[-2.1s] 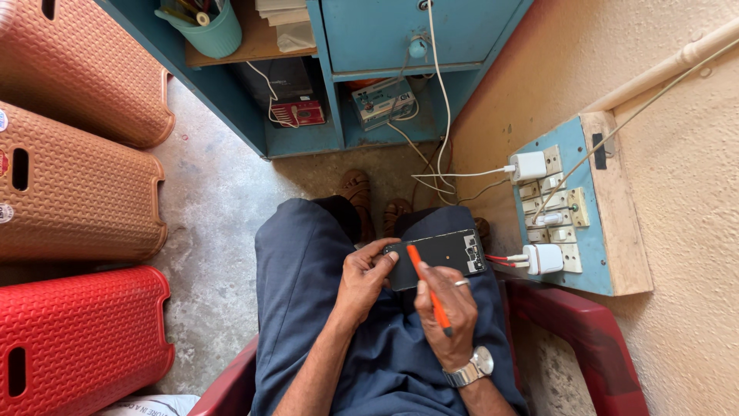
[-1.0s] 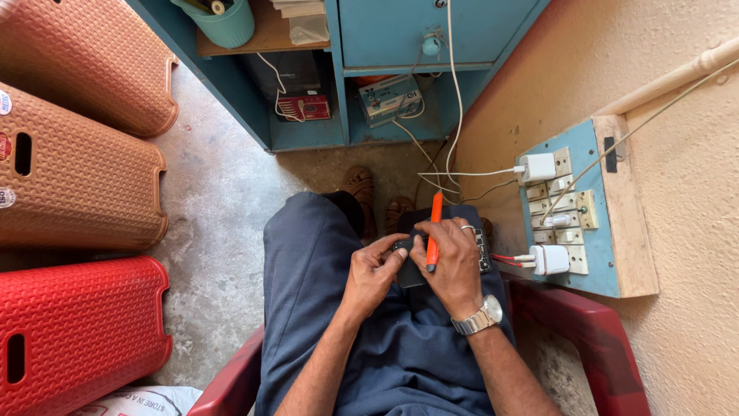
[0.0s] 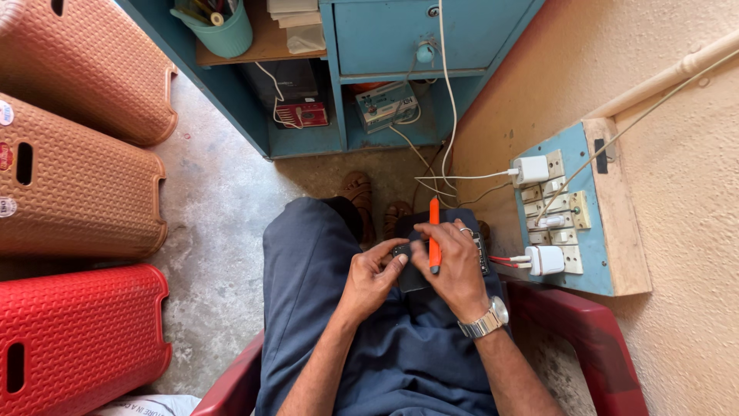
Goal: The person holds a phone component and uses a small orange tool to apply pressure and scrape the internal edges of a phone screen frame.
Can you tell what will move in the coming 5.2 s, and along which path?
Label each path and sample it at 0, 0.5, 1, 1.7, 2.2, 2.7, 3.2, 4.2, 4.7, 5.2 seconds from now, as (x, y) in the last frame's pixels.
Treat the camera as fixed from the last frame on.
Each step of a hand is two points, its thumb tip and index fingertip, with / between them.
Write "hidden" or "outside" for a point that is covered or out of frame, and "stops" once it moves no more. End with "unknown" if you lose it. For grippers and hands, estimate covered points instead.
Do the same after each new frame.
orange utility knife: (434, 235) (442, 233) (442, 233) (451, 232) (458, 234) (458, 235) (460, 235) (461, 237) (460, 237) (478, 241)
left hand: (405, 258)/(408, 243) (406, 259)/(408, 244) (404, 258)/(407, 246) (413, 255)/(414, 246) (413, 255)/(415, 247) (415, 257)/(420, 253) (422, 262)/(425, 263) (416, 269)/(417, 264) stops
right hand: (413, 248)/(419, 227) (422, 245)/(428, 225) (421, 245)/(428, 225) (428, 245)/(439, 223) (432, 244)/(445, 225) (437, 244)/(446, 225) (438, 245)/(448, 227) (437, 251)/(450, 235) (439, 249)/(449, 231) (460, 246)/(466, 226)

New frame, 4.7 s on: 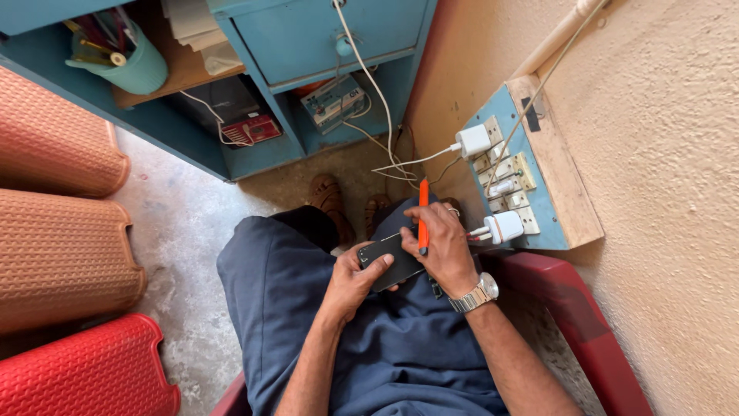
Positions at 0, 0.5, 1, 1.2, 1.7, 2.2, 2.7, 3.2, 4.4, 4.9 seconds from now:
orange utility knife: (423, 217) (440, 218) (407, 218) (411, 220) (397, 226) (394, 228) (391, 229) (417, 218) (439, 212) (456, 247)
right hand: (405, 233)/(411, 214) (424, 226)/(425, 206) (374, 243)/(397, 214) (386, 236)/(398, 213) (381, 240)/(384, 223) (378, 239)/(380, 223) (381, 241)/(378, 223) (401, 232)/(403, 214) (425, 218)/(426, 197) (450, 242)/(447, 232)

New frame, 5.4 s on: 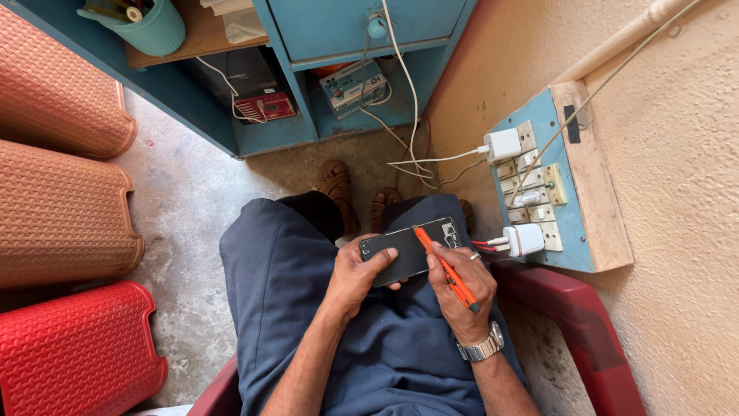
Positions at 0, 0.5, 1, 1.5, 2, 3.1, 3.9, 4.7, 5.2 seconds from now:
orange utility knife: (446, 268) (442, 269) (441, 270) (445, 266) (439, 269) (460, 266) (447, 265) (449, 264) (458, 260)
right hand: (429, 256)/(436, 243) (426, 257)/(430, 245) (424, 258)/(428, 246) (429, 255)/(434, 243) (423, 256)/(426, 244) (445, 252)/(450, 239) (431, 251)/(434, 239) (435, 250)/(438, 238) (444, 247)/(449, 237)

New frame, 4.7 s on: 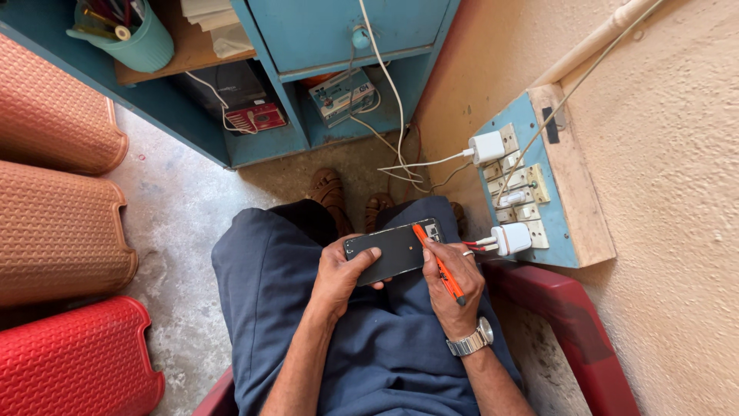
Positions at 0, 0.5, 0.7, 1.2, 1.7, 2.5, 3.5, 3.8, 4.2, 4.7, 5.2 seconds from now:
orange utility knife: (439, 265) (448, 261) (454, 262) (455, 259) (442, 260) (455, 261) (439, 263) (435, 265) (443, 263) (447, 261) (440, 262)
right hand: (425, 252)/(428, 240) (433, 248)/(438, 238) (443, 247)/(447, 236) (444, 246)/(449, 235) (429, 248)/(432, 235) (452, 258)/(452, 236) (431, 258)/(431, 238) (428, 259)/(427, 239) (435, 257)/(438, 239) stops

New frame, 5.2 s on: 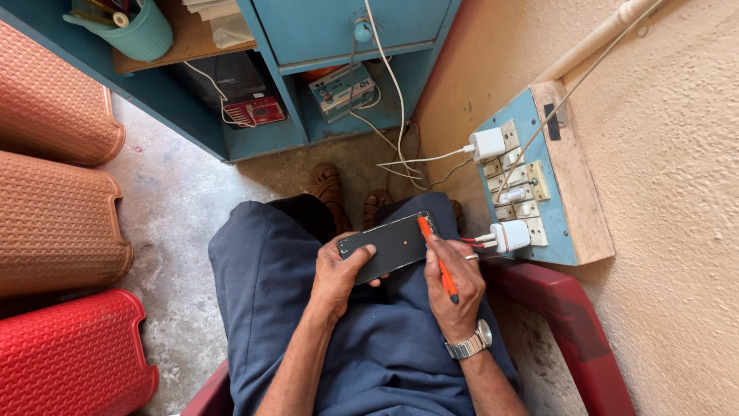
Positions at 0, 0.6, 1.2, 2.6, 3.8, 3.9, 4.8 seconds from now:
orange utility knife: (438, 259) (425, 263) (428, 263) (421, 263) (435, 212) (433, 212) (444, 207)
right hand: (432, 253)/(435, 234) (421, 256)/(421, 238) (421, 256)/(423, 237) (416, 256)/(416, 238) (417, 215)/(428, 200) (412, 218)/(427, 201) (424, 211)/(434, 199)

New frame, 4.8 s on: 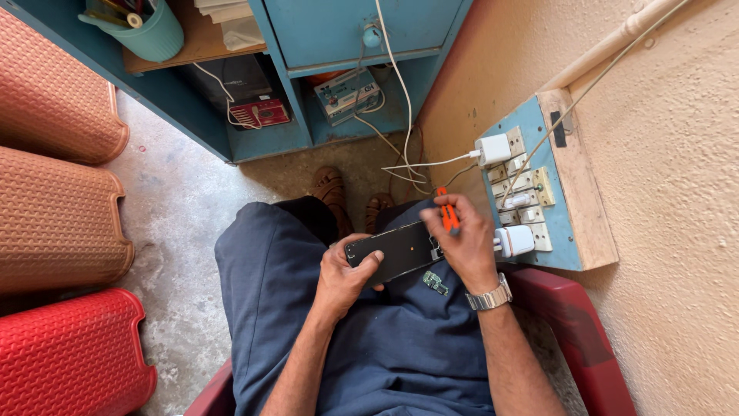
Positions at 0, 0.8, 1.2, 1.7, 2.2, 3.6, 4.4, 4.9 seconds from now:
orange utility knife: (448, 211) (448, 210) (459, 207) (449, 209) (441, 212) (418, 210) (404, 218) (400, 217)
right hand: (428, 216)/(439, 203) (429, 209)/(435, 201) (433, 206)/(447, 198) (433, 211)/(440, 199) (424, 213)/(432, 200) (398, 221)/(410, 197) (392, 224)/(399, 208) (368, 230)/(395, 207)

